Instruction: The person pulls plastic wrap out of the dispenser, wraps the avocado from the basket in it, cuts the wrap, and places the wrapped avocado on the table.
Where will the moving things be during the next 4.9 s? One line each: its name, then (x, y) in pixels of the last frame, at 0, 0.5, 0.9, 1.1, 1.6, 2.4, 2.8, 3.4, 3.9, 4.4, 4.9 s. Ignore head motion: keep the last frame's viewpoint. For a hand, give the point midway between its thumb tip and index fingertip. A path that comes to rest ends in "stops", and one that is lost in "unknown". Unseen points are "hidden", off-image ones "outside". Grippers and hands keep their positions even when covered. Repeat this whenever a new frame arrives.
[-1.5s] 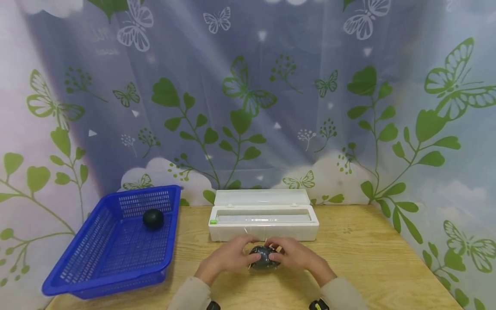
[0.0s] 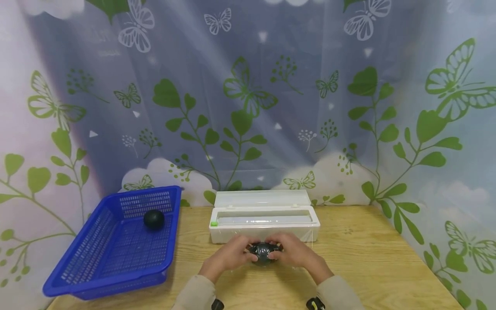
left hand: (260, 246) (261, 243) (260, 243) (260, 243) (260, 242) (259, 238) (259, 240) (259, 242) (260, 245) (259, 245) (245, 230)

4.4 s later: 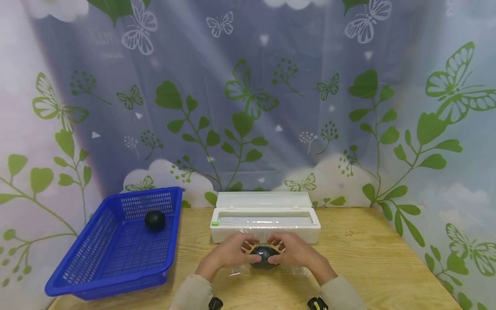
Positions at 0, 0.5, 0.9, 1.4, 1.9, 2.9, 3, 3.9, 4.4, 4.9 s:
left hand: (260, 246) (245, 231) (223, 217) (222, 221) stops
right hand: (267, 248) (269, 245) (269, 244) (270, 244) (270, 243) (233, 224) (230, 224) (220, 223) (224, 221) (224, 222)

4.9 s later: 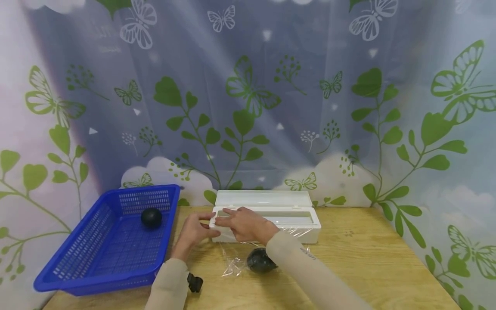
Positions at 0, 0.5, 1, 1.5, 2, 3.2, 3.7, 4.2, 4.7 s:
right hand: (224, 221) (222, 229) (233, 226) (239, 227) (255, 227) (279, 226) (280, 225) (286, 226) (290, 225)

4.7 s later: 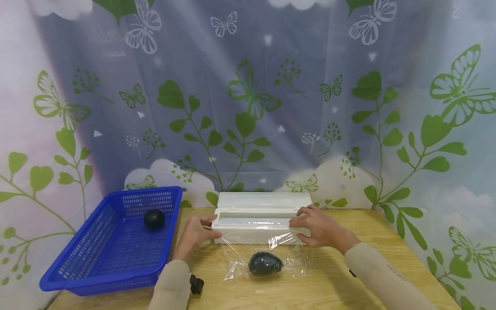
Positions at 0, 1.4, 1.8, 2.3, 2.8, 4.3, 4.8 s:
dark green avocado: (265, 263) (265, 263) (265, 263) (265, 263) (265, 263) (268, 275) (268, 268)
clear plastic wrap sheet: (265, 253) (265, 253) (265, 253) (265, 253) (265, 253) (267, 269) (266, 263)
left hand: (220, 222) (220, 222) (220, 221) (220, 222) (221, 222) (262, 269) (265, 256)
right hand: (291, 227) (304, 226) (308, 226) (309, 226) (315, 226) (276, 265) (269, 259)

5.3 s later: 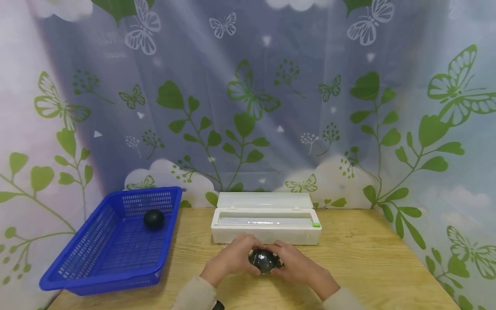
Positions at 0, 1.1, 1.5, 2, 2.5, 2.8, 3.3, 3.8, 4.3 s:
dark green avocado: (264, 260) (263, 271) (265, 273) (266, 271) (267, 270) (267, 271) stops
clear plastic wrap sheet: (264, 261) (269, 276) (276, 286) (273, 284) (270, 282) (268, 282) stops
right hand: (266, 255) (266, 266) (270, 271) (273, 267) (270, 257) (265, 253) (267, 259) (266, 263) (266, 267)

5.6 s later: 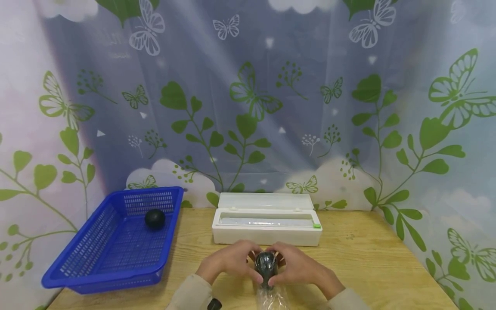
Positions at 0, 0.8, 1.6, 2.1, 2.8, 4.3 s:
dark green avocado: (266, 267) (266, 259) (267, 249) (266, 249) (269, 251) (263, 269)
clear plastic wrap sheet: (269, 283) (269, 279) (268, 267) (267, 265) (269, 260) (264, 271)
left hand: (264, 263) (264, 255) (265, 243) (263, 242) (267, 245) (260, 243)
right hand: (265, 261) (267, 254) (269, 245) (273, 231) (274, 236) (264, 249)

